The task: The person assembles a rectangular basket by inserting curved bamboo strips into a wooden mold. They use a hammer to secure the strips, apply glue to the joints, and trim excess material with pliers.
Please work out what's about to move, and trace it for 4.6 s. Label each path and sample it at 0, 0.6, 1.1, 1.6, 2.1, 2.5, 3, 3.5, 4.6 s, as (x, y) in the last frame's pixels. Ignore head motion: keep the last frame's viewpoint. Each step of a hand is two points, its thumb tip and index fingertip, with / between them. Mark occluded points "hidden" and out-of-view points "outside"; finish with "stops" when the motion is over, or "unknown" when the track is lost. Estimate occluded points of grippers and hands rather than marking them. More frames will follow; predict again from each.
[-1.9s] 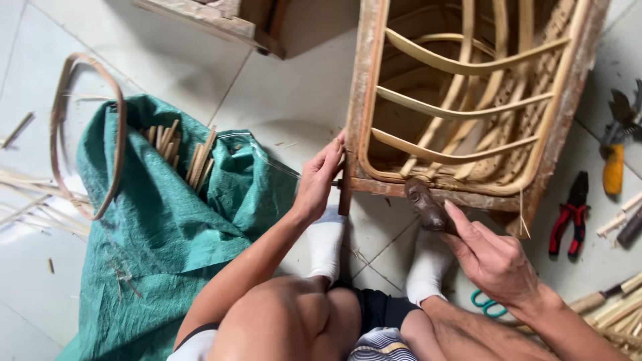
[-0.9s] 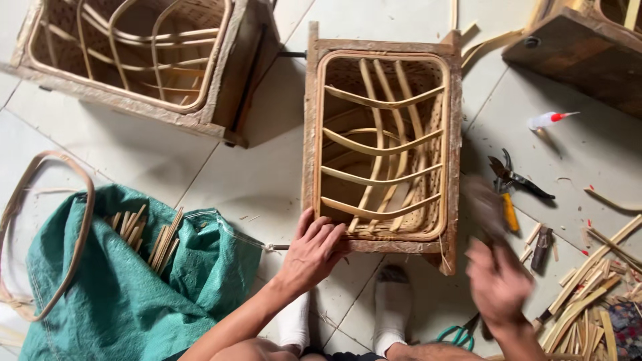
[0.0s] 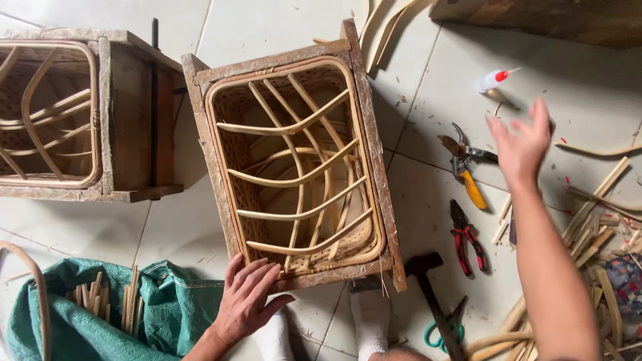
small glue bottle with red cap: (492, 80) (409, 61) (256, 87) (249, 87) (261, 80) (281, 78) (309, 67) (330, 64) (360, 134)
left hand: (288, 297)/(276, 263) (278, 294)/(273, 271) (207, 238)/(189, 220) (225, 204)/(175, 166) (224, 205)/(174, 168) (224, 204)/(176, 166) (225, 204)/(177, 164) (229, 201)/(181, 163) (229, 200)/(182, 159)
right hand: (491, 124)/(537, 101) (399, 82)/(409, 60) (269, 104)/(259, 77) (261, 101)/(252, 77) (274, 96)/(267, 72) (291, 91)/(289, 68) (313, 80)/(315, 61) (339, 75)/(340, 57) (358, 127)/(363, 138)

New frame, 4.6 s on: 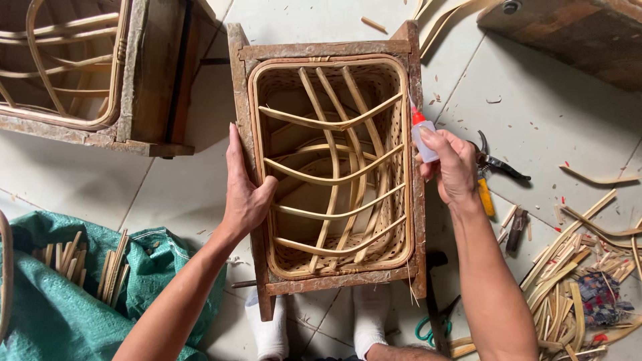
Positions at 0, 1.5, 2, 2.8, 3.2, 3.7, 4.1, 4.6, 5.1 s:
small glue bottle with red cap: (424, 137) (429, 245) (428, 269) (439, 281) (438, 275) (426, 277) (403, 272) (379, 275) (359, 280)
left hand: (268, 177)/(228, 123) (269, 181)/(228, 130) (269, 181)/(230, 133) (271, 162)/(237, 120) (260, 206)/(241, 163) (283, 273)/(257, 227) (284, 273)/(257, 225) (279, 275)/(259, 227) (280, 275)/(263, 228)
right hand: (429, 131)/(423, 141) (430, 242)/(424, 244) (431, 269)/(426, 273) (443, 293)/(447, 269) (445, 288)/(443, 265) (432, 290)/(431, 264) (413, 291)/(407, 262) (394, 293)/(384, 264) (373, 295)/(363, 268)

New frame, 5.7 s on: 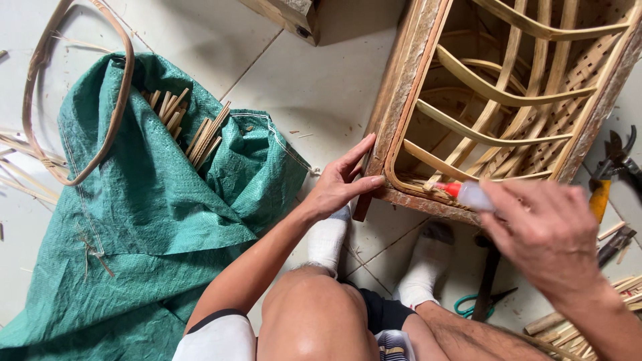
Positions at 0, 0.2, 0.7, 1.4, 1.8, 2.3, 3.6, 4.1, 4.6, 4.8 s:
small glue bottle with red cap: (472, 196) (456, 144) (421, 121) (430, 69) (454, 14) outside outside outside outside outside
left hand: (377, 181)/(372, 136) (377, 173)/(370, 139) (377, 172)/(371, 138) (372, 172)/(367, 138) (373, 172)/(366, 138) (373, 170)/(367, 135) (367, 168)/(359, 130) stops
right hand: (481, 214)/(488, 183) (486, 141)/(467, 120) (447, 114)/(422, 99) (450, 57)/(433, 47) outside outside outside outside outside outside

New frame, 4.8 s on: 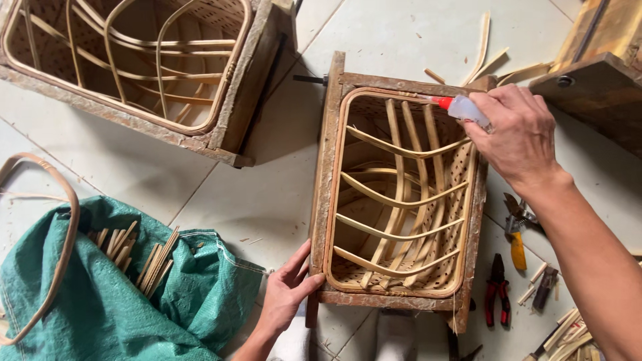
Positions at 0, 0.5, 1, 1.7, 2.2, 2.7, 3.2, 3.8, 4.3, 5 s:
small glue bottle with red cap: (463, 108) (491, 114) (516, 135) (498, 162) (511, 159) (517, 174) (487, 198) (487, 186) (474, 238) (468, 290)
right hand: (462, 122)/(473, 101) (492, 127)/(503, 109) (506, 152)/(515, 143) (508, 159)/(491, 164) (503, 164)/(512, 164) (516, 180)/(513, 186) (493, 197)/(487, 208) (496, 183)/(486, 193) (478, 240)/(470, 246) (470, 292)/(464, 299)

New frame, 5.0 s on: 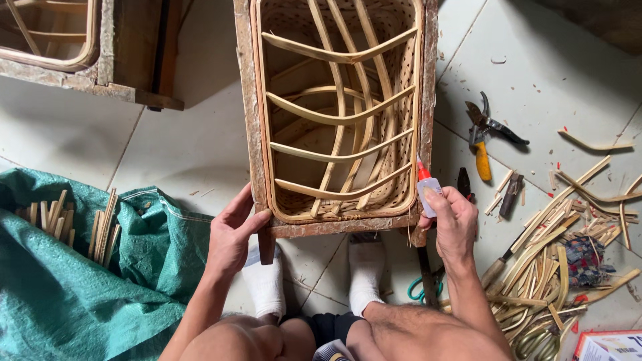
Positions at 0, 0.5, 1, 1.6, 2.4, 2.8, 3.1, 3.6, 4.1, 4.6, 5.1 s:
small glue bottle with red cap: (429, 194) (428, 232) (439, 220) (423, 218) (409, 220) (395, 220) (383, 220) (358, 224) (344, 221) (278, 157) (265, 148)
left hand: (265, 216)/(256, 182) (268, 216)/(258, 185) (293, 233)/(247, 185) (292, 233)/(247, 185) (283, 219)/(254, 179) (278, 221)/(253, 178) (275, 220)/(253, 177) (278, 220)/(253, 178) (273, 222)/(258, 178) (269, 211)/(260, 181) (271, 208)/(261, 181)
right hand: (430, 195)/(427, 204) (428, 234)/(424, 237) (446, 232)/(448, 204) (433, 235)/(431, 206) (418, 235)/(417, 206) (405, 233)/(402, 206) (395, 237)/(387, 207) (371, 239)/(363, 209) (356, 234)/(349, 207) (290, 151)/(266, 138) (269, 132)/(251, 128)

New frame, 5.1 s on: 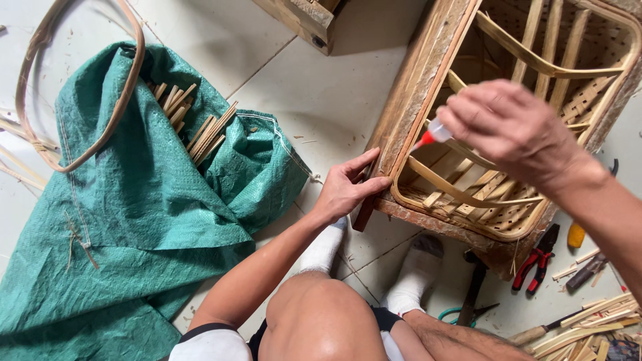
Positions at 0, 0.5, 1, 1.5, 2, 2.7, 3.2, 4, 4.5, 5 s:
small glue bottle with red cap: (439, 130) (459, 97) (483, 46) outside outside outside outside outside outside outside
left hand: (384, 183)/(377, 151) (385, 183)/(378, 151) (385, 181)/(378, 148) (386, 179)/(378, 145) (386, 181)/(378, 147) (345, 155)/(342, 138) (333, 135)/(329, 121) (387, 61)/(393, 48) (386, 49)/(395, 40) (386, 51)/(395, 43)
right hand: (454, 117)/(441, 106) (480, 89)/(464, 72) (506, 32)/(487, 20) outside outside outside outside outside outside outside

